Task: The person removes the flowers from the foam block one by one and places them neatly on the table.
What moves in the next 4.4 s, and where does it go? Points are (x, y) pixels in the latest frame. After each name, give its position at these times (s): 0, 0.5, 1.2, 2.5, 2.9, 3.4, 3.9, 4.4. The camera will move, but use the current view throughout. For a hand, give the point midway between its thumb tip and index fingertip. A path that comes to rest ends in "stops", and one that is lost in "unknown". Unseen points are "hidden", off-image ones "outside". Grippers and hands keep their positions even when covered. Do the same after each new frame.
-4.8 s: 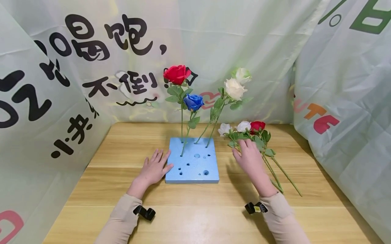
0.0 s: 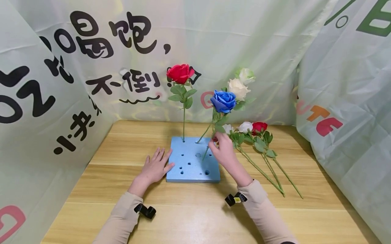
blue rose: (224, 103) (237, 108) (251, 114) (238, 127) (236, 129) (238, 131) (241, 133) (241, 133)
right hand: (216, 142) (235, 148) (261, 154) (269, 158) (267, 159) (265, 157) (262, 151) (253, 143)

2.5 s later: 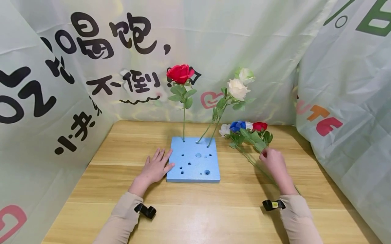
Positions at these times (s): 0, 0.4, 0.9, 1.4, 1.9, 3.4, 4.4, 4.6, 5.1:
large cream rose: (238, 89) (238, 89) (238, 89) (238, 89) (238, 89) (238, 89) (223, 85) (222, 84) (230, 73)
right hand: (269, 158) (267, 159) (265, 157) (262, 151) (253, 143) (212, 128) (206, 127) (206, 126) (207, 119)

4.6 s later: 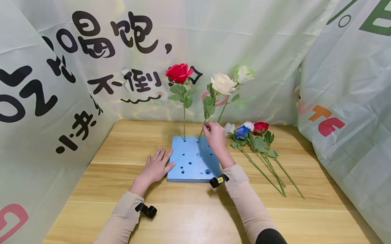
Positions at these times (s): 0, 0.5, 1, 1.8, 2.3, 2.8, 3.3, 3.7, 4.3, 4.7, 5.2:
large cream rose: (224, 84) (231, 72) (231, 72) (244, 88) (256, 97) (271, 101) (269, 109) (265, 115) (259, 124) (258, 127) (258, 127)
right hand: (207, 126) (209, 119) (215, 122) (239, 138) (260, 145) (280, 148) (289, 152) (287, 155) (282, 161) (281, 163) (277, 154)

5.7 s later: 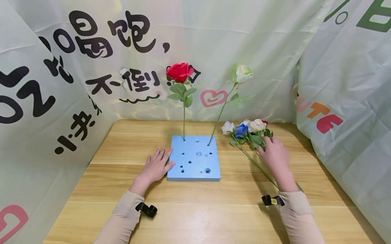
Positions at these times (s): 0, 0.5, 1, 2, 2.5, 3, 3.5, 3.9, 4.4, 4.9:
pale green rose: (243, 73) (243, 73) (243, 73) (239, 73) (233, 75) (238, 72) (244, 72) (249, 77) (240, 84) (234, 101)
right hand: (265, 142) (247, 133) (232, 122) (219, 119) (217, 120) (219, 119) (229, 123) (241, 127) (255, 130) (265, 139)

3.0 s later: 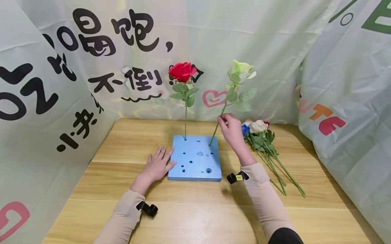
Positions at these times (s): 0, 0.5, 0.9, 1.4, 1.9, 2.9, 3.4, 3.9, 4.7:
pale green rose: (241, 72) (247, 73) (252, 77) (243, 85) (237, 101) (231, 125) (228, 136) stops
right hand: (222, 119) (231, 123) (243, 128) (257, 131) (267, 140) (264, 156) (266, 160) (263, 157) (246, 141)

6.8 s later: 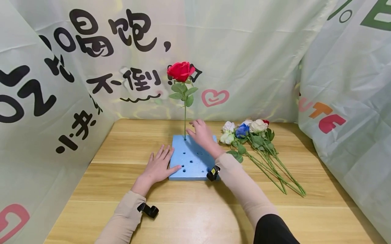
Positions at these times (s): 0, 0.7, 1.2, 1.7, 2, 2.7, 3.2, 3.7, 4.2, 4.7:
large red rose: (181, 72) (181, 71) (184, 69) (178, 64) (183, 61) (158, 88) (167, 101) (180, 106) (194, 111) (205, 112)
right hand: (191, 127) (187, 124) (187, 122) (190, 119) (195, 117) (207, 119) (219, 125) (231, 130) (245, 134) (256, 136)

